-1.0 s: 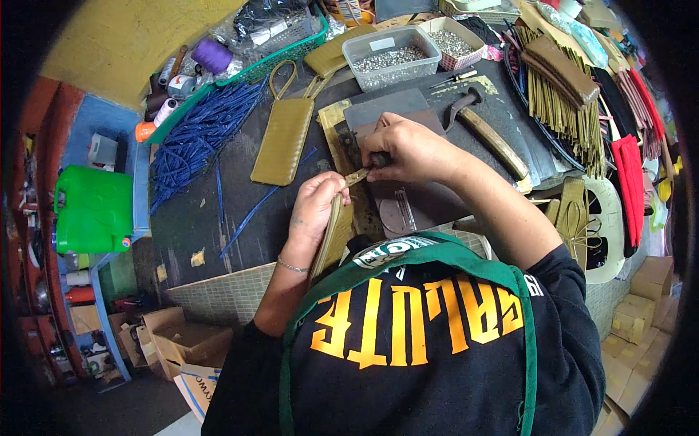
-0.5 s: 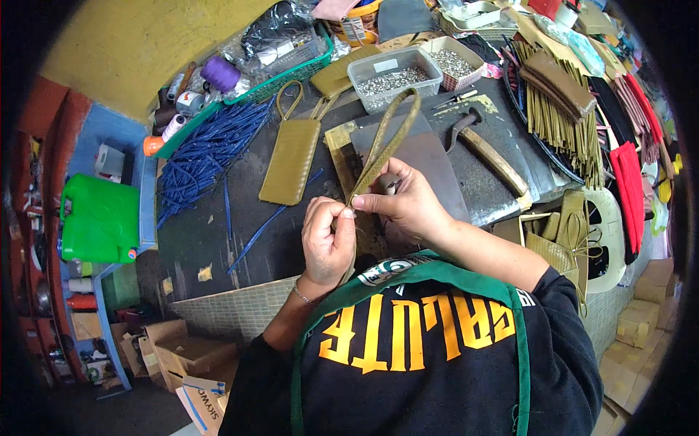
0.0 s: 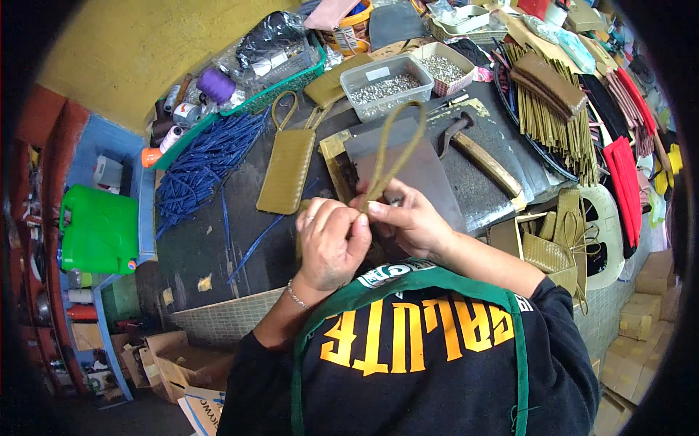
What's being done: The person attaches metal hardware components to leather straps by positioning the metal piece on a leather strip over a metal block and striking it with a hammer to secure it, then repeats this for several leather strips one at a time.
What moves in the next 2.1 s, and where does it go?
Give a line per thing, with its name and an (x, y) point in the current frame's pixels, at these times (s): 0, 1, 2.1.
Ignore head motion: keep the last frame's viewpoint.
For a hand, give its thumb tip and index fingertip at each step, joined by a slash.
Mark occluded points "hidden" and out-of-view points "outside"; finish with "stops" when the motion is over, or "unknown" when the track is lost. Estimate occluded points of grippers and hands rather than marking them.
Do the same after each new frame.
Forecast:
olive leather pouch with wrist strap: (349, 216) (561, 265) (566, 218)
olive leather pouch with wrist strap: (285, 169) (299, 167) (337, 186)
awl with dark round handle: (393, 203) (609, 238) (381, 170)
left hand: (368, 217)/(359, 217) (286, 133)/(279, 127) (329, 202)/(333, 176)
right hand: (374, 205)/(369, 191) (600, 222)/(608, 220) (378, 185)/(371, 172)

